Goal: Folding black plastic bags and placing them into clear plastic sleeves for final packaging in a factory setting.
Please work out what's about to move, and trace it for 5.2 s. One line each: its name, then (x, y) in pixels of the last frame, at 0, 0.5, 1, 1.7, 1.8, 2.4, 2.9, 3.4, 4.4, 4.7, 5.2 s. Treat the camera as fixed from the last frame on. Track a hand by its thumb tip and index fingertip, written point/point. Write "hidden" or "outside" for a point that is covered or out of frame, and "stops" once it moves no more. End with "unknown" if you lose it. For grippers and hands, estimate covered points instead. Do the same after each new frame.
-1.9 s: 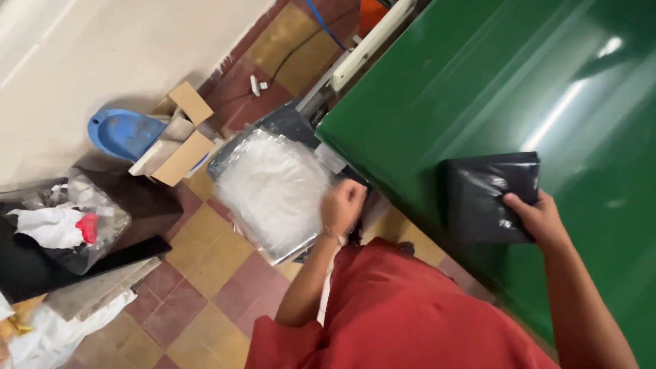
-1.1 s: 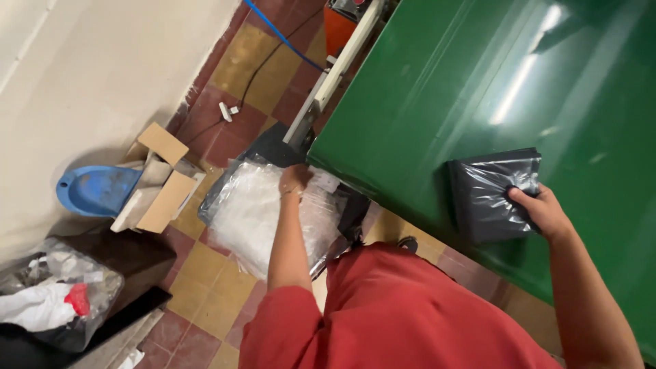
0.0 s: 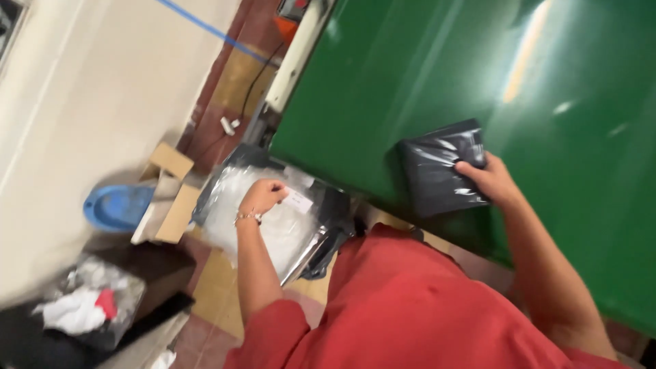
folded black plastic bag bundle: (445, 169) (446, 170) (446, 170) (446, 170) (446, 170) (453, 168) (449, 171) (491, 192) (492, 196) (491, 198) (463, 182)
small white paper label: (297, 201) (298, 201) (261, 225) (423, 165) (466, 167) (465, 169) (459, 169) (502, 190) (516, 199) (518, 203) (485, 183)
clear plastic sleeve: hidden hidden hidden hidden hidden hidden (230, 160) (404, 90) (444, 105) stops
left hand: (288, 192)/(289, 195) (281, 196)/(279, 195) (251, 224)/(248, 220) (267, 236)/(268, 237) (276, 246)/(278, 244) (261, 238)/(266, 238) (275, 166)/(278, 167) (437, 153)/(432, 150) (458, 154)/(456, 147) (459, 147)/(457, 143) (476, 145)/(471, 141)
right hand: (455, 167)/(464, 162) (325, 197)/(325, 175) (267, 222)/(269, 221) (437, 170)/(438, 166) (478, 173)/(483, 168) (458, 172)/(490, 170) (443, 177)/(477, 173) (488, 198)/(505, 192) (502, 198)/(512, 191) (502, 197)/(510, 193) (471, 181)/(483, 175)

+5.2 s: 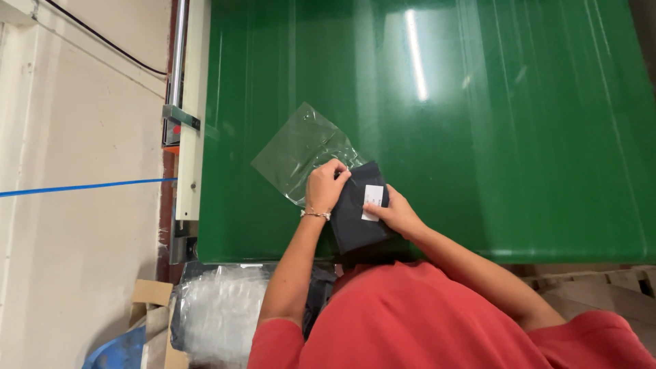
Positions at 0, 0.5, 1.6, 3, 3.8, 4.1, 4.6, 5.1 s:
folded black plastic bag bundle: (359, 208) (349, 221) (342, 201) (350, 203) (368, 171) (374, 199) (453, 303) outside
small white paper label: (372, 202) (358, 205) (357, 192) (353, 191) (368, 149) (377, 180) (439, 279) outside
clear plastic sleeve: (306, 157) (307, 158) (314, 168) (332, 174) (372, 177) (385, 202) (452, 304) outside
left hand: (351, 174)/(346, 173) (356, 163)/(357, 160) (328, 210)/(305, 204) (319, 221)/(322, 222) (349, 229)/(348, 232) (375, 274)/(373, 279) (391, 344)/(384, 344) (450, 360)/(444, 361)
right hand: (357, 207)/(371, 195) (351, 211)/(364, 194) (346, 193)/(367, 167) (377, 182)/(378, 183) (429, 181)/(420, 195) (403, 229)/(388, 248) (497, 358)/outside outside

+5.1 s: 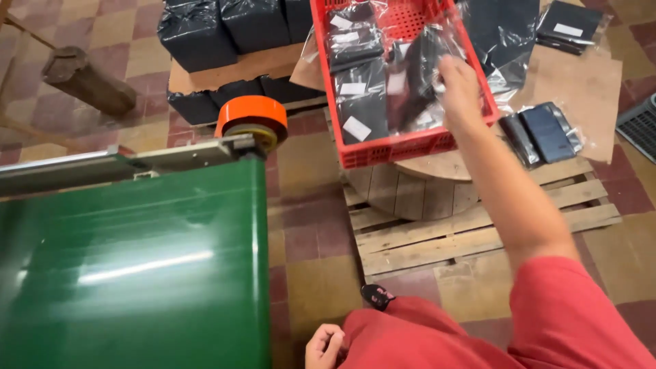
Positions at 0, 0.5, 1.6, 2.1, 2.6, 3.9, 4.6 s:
small white paper label: (354, 171) (405, 57) (401, 62) hidden hidden hidden hidden
left hand: (340, 332)/(341, 339) (346, 306)/(353, 310) (373, 299)/(374, 306) (366, 285)/(367, 284) (309, 368)/(309, 368) outside outside
right hand: (445, 61)/(444, 76) (411, 68)/(408, 72) (521, 136)/(564, 115) unknown

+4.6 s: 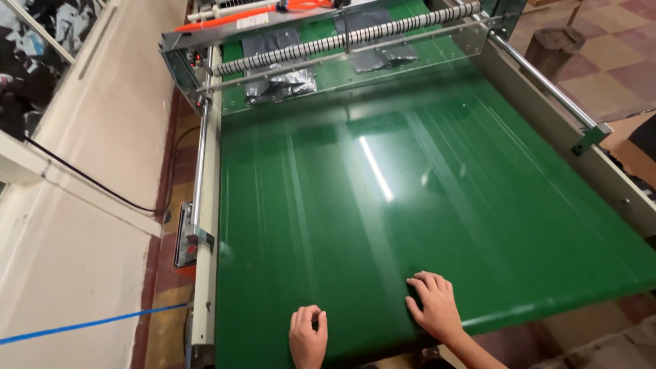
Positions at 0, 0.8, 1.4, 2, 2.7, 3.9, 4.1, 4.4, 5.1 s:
left hand: (322, 312)/(319, 315) (319, 314)/(318, 316) (329, 316)/(324, 314) outside outside outside outside outside outside
right hand: (407, 298)/(409, 281) (412, 306)/(411, 285) (412, 310)/(407, 286) outside outside outside outside outside outside

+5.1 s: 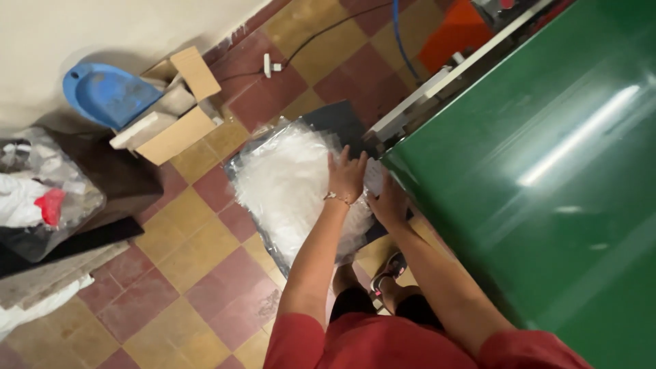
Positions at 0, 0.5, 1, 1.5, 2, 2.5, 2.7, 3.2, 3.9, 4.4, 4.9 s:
pile of clear plastic sleeves: (294, 192) (334, 204) (334, 204) hidden hidden hidden hidden hidden hidden hidden hidden
left hand: (357, 173)/(365, 152) (384, 238)/(381, 222) (624, 326)/(651, 322) (606, 328)/(614, 327) (588, 322)/(591, 321) (591, 320)/(589, 320) (594, 322)/(589, 322) (608, 332)/(604, 332) (614, 338)/(608, 335) (617, 339)/(614, 339) outside
right hand: (368, 191)/(383, 169) (407, 281)/(403, 257) (603, 352)/(608, 341) outside outside outside outside outside outside outside outside

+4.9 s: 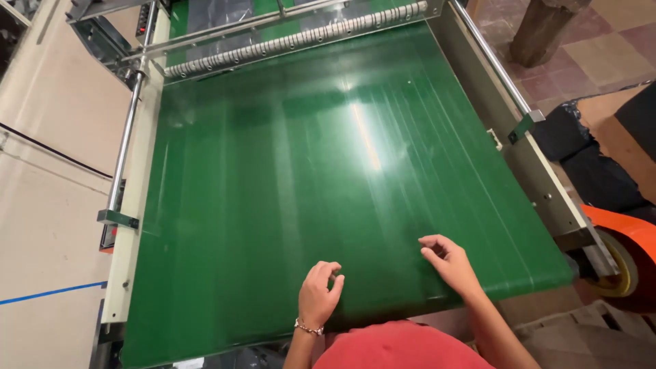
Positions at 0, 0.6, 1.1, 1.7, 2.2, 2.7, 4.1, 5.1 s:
stack of long black plastic bags: (333, 15) (333, 15) (333, 15) (377, 178) (383, 184) (384, 181) (379, 196) (376, 188)
left hand: (339, 276)/(340, 270) (354, 294)/(355, 288) (368, 298)/(367, 292) (388, 297)/(383, 268) (394, 312)/(384, 271) (360, 287)/(365, 274) (332, 153)/(327, 155) (368, 225)/(352, 198)
right hand: (424, 251)/(420, 244) (432, 251)/(429, 244) (448, 238)/(451, 225) (439, 234)/(467, 227) (442, 254)/(464, 252) (456, 242)/(451, 231) (427, 227)/(427, 227) (372, 232)/(381, 204)

